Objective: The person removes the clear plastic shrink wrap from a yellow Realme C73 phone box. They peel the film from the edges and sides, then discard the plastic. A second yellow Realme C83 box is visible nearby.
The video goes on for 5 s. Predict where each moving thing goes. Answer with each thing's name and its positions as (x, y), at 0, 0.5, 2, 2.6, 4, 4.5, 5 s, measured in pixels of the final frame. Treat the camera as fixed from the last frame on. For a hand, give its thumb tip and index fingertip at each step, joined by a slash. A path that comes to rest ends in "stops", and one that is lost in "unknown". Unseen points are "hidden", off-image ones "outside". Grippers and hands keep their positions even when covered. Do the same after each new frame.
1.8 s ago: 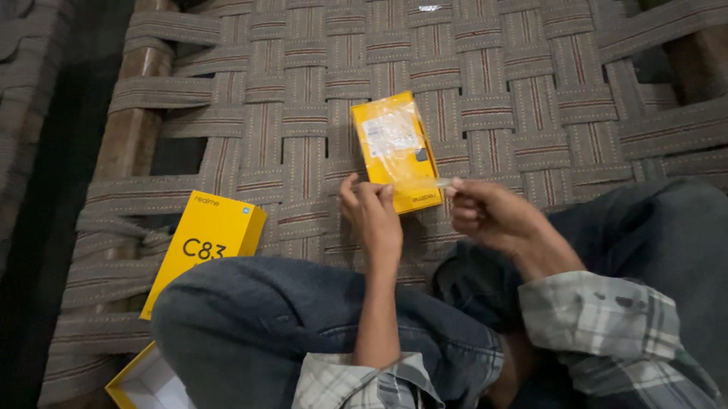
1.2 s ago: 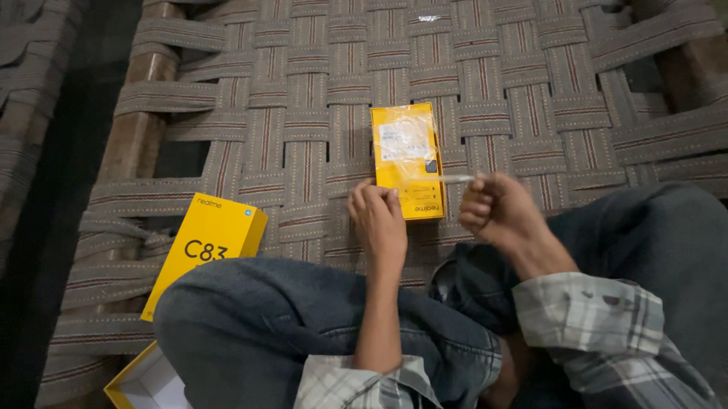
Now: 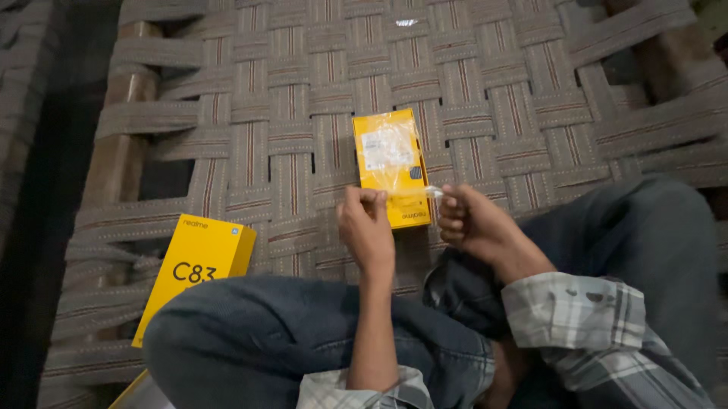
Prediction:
yellow Realme C73 phone box: (391, 168) (391, 168) (391, 168) (391, 168) (364, 186) (373, 170) (371, 161)
clear plastic wrap: (412, 192) (414, 187) hidden hidden (346, 175) (347, 159) (297, 146)
left hand: (384, 191)/(372, 199) (383, 193)/(372, 201) (406, 191)/(387, 168) (384, 190)/(363, 139) (293, 115)/(292, 117) (288, 115)/(291, 118) (258, 127)/(257, 130)
right hand: (447, 189)/(460, 206) (448, 174)/(460, 193) (388, 286)/(387, 280) (362, 259)/(380, 258) (422, 247)/(428, 246) (470, 177)/(486, 155) (399, 204)/(376, 161)

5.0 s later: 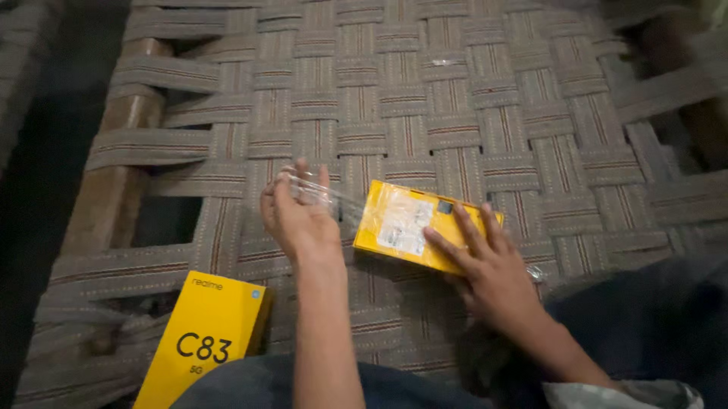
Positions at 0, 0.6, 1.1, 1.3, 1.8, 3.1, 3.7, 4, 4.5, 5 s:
yellow Realme C73 phone box: (423, 227) (449, 218) (440, 218) (440, 216) (463, 193) (430, 211) (414, 210) (426, 211) stops
clear plastic wrap: (330, 199) (312, 224) (325, 216) (312, 206) (329, 170) (364, 186) (360, 184) (364, 184) (238, 181) (361, 219)
left hand: (286, 176)/(284, 179) (239, 223)/(246, 215) (272, 212)/(277, 205) (246, 204)/(253, 193) (219, 179)/(233, 181) (309, 186)/(314, 189) (308, 180)/(316, 187) (310, 181)/(317, 187) (143, 215)/(160, 215) (281, 174)/(286, 178)
right hand: (447, 274)/(428, 227) (501, 256)/(461, 212) (401, 268)/(406, 177) (392, 253)/(402, 162) (481, 237)/(502, 162) (486, 202)/(479, 189) (427, 253)/(492, 171) (401, 295)/(409, 239) (415, 288)/(406, 235) (419, 275)/(440, 219)

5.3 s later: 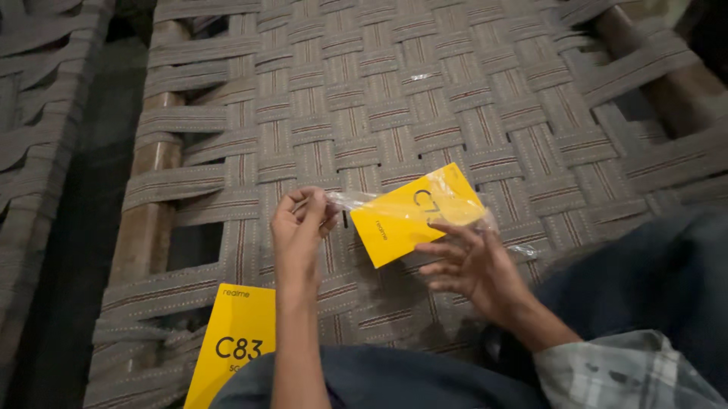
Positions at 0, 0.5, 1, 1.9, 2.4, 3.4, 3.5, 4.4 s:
clear plastic wrap: (400, 210) (402, 215) (396, 226) (404, 260) (444, 232) (459, 244) (459, 247) (455, 238)
left hand: (317, 195)/(316, 194) (323, 194)/(322, 193) (321, 209)/(310, 205) (346, 209)/(345, 204) (443, 228)/(426, 240) (470, 258)/(442, 254) (468, 255)/(450, 254) (455, 247)/(441, 250)
right hand: (487, 223)/(433, 225) (483, 224)/(468, 228) (468, 234)/(477, 243) (605, 191)/(593, 191) (452, 234)/(457, 229) (475, 240)/(484, 235) (474, 241)/(484, 234) (467, 244)/(462, 245)

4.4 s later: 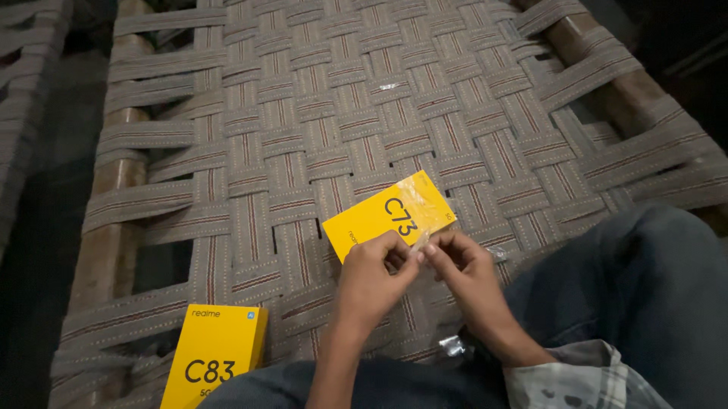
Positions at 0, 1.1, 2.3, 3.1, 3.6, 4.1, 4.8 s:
clear plastic wrap: (420, 247) (405, 249) (402, 252) (398, 260) (385, 256) (385, 258) (417, 233)
left hand: (419, 256)/(406, 259) (400, 256)/(387, 264) (394, 255)/(381, 261) (361, 232)/(369, 231) (347, 228)/(348, 230) (339, 228)/(343, 233) (379, 224)/(366, 256)
right hand: (432, 252)/(428, 253) (418, 259)/(416, 257) (418, 254)/(422, 259) (411, 261)/(413, 268) (411, 263)/(415, 265) (418, 259)/(427, 268) (433, 259)/(441, 248)

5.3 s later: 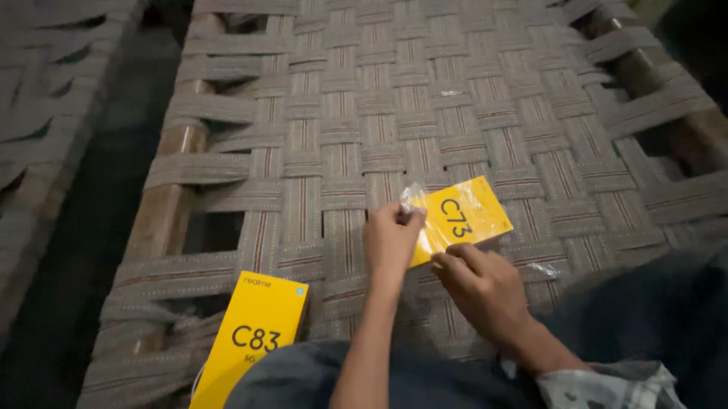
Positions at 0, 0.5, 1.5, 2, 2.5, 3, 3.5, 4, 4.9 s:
clear plastic wrap: (424, 225) (409, 208) (407, 209) (407, 211) (402, 185) hidden hidden hidden hidden
left hand: (422, 206)/(410, 213) (396, 181)/(385, 186) (397, 190)/(385, 192) (396, 194)/(383, 199) (432, 205)/(412, 183) (434, 236)/(396, 212) (408, 192)/(399, 202) (420, 200)/(403, 204) (439, 262)/(410, 210)
right hand: (436, 270)/(437, 253) (436, 284)/(456, 245) (448, 271)/(449, 266) (462, 261)/(459, 263) (468, 250)/(466, 250) (440, 265)/(470, 222) (439, 269)/(462, 221) (438, 266)/(464, 220) (454, 254)/(481, 203)

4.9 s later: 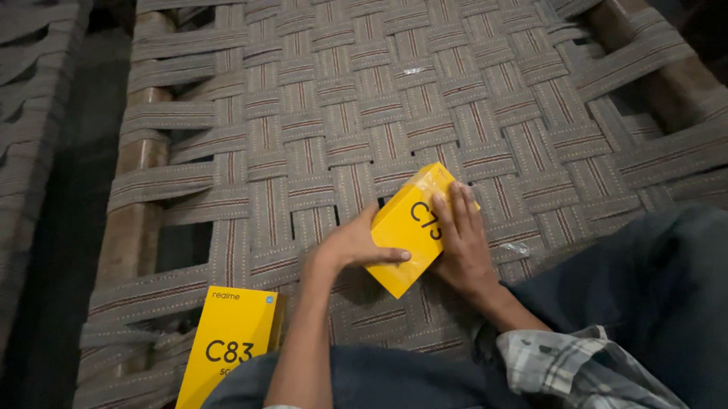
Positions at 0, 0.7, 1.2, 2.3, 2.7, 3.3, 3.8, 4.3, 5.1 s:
yellow Realme C73 phone box: (416, 228) (419, 206) (422, 205) (394, 190) (384, 189) stops
clear plastic wrap: hidden hidden (445, 194) (442, 203) (444, 197) (475, 216) (475, 225) (451, 227) (462, 216)
left hand: (406, 260)/(377, 208) (397, 255)/(379, 194) (422, 246)/(387, 197) (402, 194)/(393, 149) (399, 208)/(412, 168) (403, 213)/(402, 167) (448, 204)/(421, 196) (423, 221)/(416, 215) (429, 216)/(428, 200)
right hand: (423, 249)/(439, 196) (457, 228)/(457, 205) (450, 210)/(450, 214) (461, 224)/(461, 223) (463, 225)/(466, 224) (502, 245)/(502, 245) (501, 243)/(503, 246) (488, 242)/(491, 245) (490, 239)/(491, 235)

